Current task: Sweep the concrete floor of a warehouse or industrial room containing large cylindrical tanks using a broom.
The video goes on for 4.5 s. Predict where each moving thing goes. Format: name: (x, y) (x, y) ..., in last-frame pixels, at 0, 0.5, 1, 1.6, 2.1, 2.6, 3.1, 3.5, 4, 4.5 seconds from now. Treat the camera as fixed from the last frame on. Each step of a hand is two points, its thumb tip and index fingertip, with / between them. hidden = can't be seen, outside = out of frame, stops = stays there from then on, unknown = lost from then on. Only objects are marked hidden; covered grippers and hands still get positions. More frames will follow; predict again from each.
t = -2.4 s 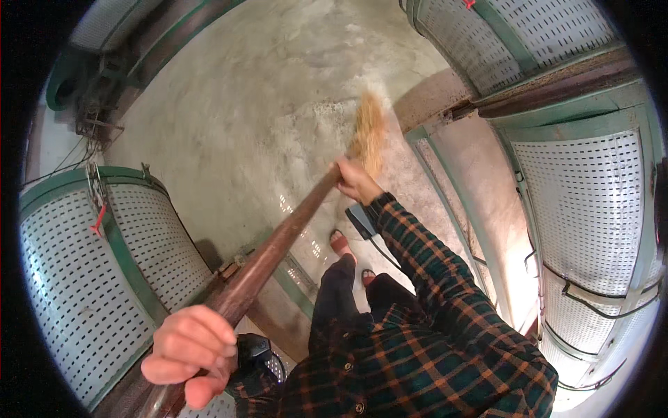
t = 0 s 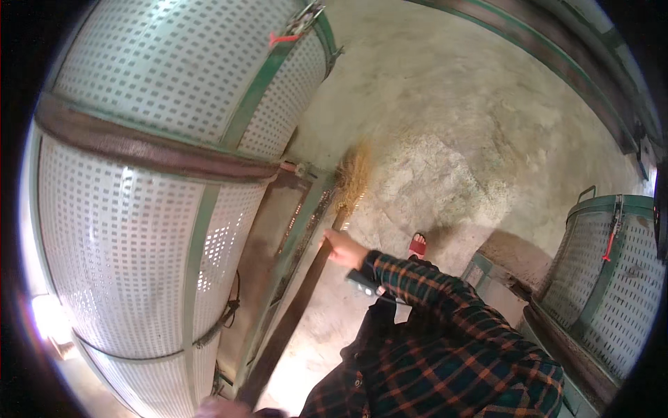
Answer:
straw broom with wooden handle: (325, 251) (473, 196) (426, 226) (509, 139) (485, 26) outside outside outside outside (264, 10)
left hand: outside (327, 282)/(334, 281) (248, 367)/(237, 365) (393, 43)/(393, 63) outside unknown
right hand: (325, 232)/(326, 234) (481, 183)/(478, 188) (415, 237)/(417, 222) (511, 169)/(512, 171) (498, 72)/(499, 75) (394, 5)/(398, 6) outside outside (264, 2)/(269, 4) (272, 18)/(280, 19)

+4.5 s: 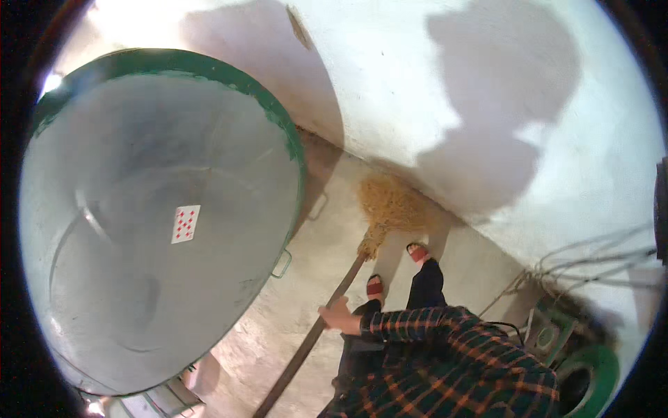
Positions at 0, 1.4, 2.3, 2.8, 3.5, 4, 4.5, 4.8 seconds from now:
straw broom with wooden handle: (332, 303) (373, 246) (313, 172) (350, 214) (327, 187) (390, 264) (356, 208) (385, 283)
left hand: outside (417, 331)/(415, 342) (375, 217)/(372, 225) (424, 281)/(418, 287) (409, 237)/(410, 245) (444, 337)/(443, 340) (427, 292)/(420, 295) (450, 349)/(443, 356)
right hand: (320, 306)/(331, 306) (372, 278)/(378, 273) (332, 192)/(332, 182) (384, 257)/(384, 247) (337, 196)/(343, 190) (402, 291)/(405, 284) (358, 222)/(364, 219) (396, 289)/(398, 284)

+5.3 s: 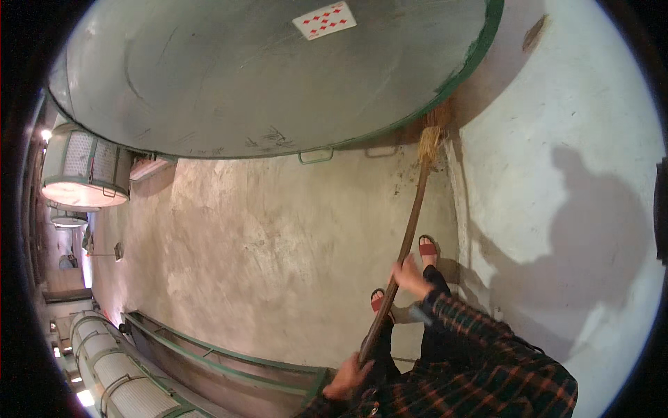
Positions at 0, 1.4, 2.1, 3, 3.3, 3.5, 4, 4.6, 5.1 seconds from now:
straw broom with wooden handle: (408, 240) (387, 283) (335, 313) (359, 242) (290, 293) (275, 300) (326, 288) (263, 352) (305, 268)
left hand: (367, 365)/(360, 362) (355, 401)/(353, 395) outside (330, 372)/(328, 362) (332, 397)/(332, 394) outside/(320, 415) (309, 401)/(303, 395) outside (269, 338)/(265, 332)
right hand: (392, 264)/(394, 269) (376, 304)/(375, 305) (340, 323)/(348, 321) (365, 248)/(371, 251) (308, 297)/(315, 286) (284, 317)/(298, 306) (343, 284)/(345, 288) (281, 349)/(288, 355) (331, 240)/(341, 239)

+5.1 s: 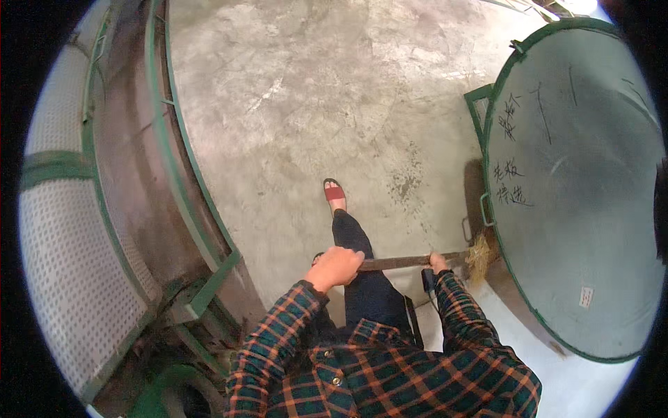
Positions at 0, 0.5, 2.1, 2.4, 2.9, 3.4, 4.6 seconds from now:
straw broom with wooden handle: (426, 260) (387, 177) (397, 152) (358, 118) (408, 94) (334, 154) (453, 311)
left hand: (356, 273)/(356, 262) (279, 269)/(272, 256) (301, 184)/(296, 179) (269, 238)/(256, 231) (349, 194)/(337, 181) (255, 274)/(251, 277) (302, 326)/(326, 304)
right hand: (431, 249)/(428, 252) (376, 185)/(375, 194) (395, 154)/(392, 162) (338, 128)/(352, 134) (397, 103)/(407, 108) (306, 178)/(313, 183) (432, 277)/(424, 277)

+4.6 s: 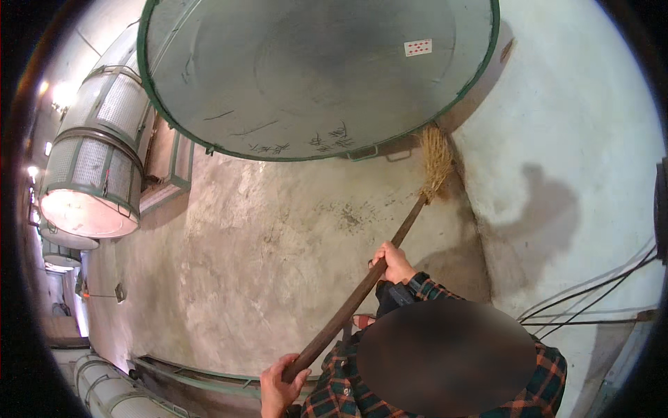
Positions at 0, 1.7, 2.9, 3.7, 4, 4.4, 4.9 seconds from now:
straw broom with wooden handle: (395, 242) (231, 307) (273, 302) (350, 256) (301, 271) (204, 303) (254, 264)
left hand: (306, 370)/(296, 356) (205, 414)/(207, 414) outside/(235, 410) (272, 328)/(266, 322) (251, 329)/(249, 328) (196, 383)/(196, 388) (227, 347)/(227, 349)
right hand: (383, 243)/(380, 251) (241, 313)/(244, 319) (288, 291)/(294, 297) (385, 229)/(388, 235) (324, 281)/(326, 281) (220, 314)/(223, 320) (280, 263)/(281, 270)

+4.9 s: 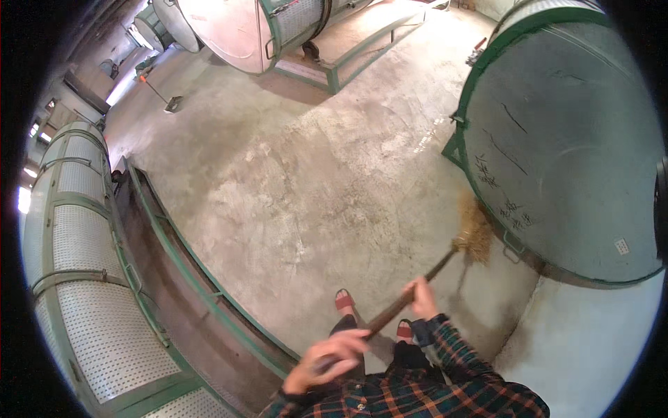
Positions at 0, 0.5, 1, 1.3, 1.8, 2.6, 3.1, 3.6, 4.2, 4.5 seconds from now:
straw broom with wooden handle: (424, 280) (346, 214) (267, 255) (374, 282) (487, 344) (508, 398) (518, 417) (537, 400) (520, 390) outside
left hand: (354, 363)/(348, 364) (314, 276)/(311, 277) (195, 409)/(202, 397) (237, 403)/(247, 393) (467, 373)/(463, 370) (540, 417)/(536, 407) outside/(567, 413) (596, 389)/(593, 381) (590, 374)/(589, 370) (580, 406)/(582, 401)
right hand: (413, 277)/(409, 285) (352, 211)/(350, 215) (254, 268)/(251, 276) (346, 282)/(340, 289) (466, 328)/(460, 329) (480, 373)/(480, 372) (495, 392)/(494, 391) (508, 378)/(509, 380) (483, 379)/(482, 372) (458, 396)/(455, 391)

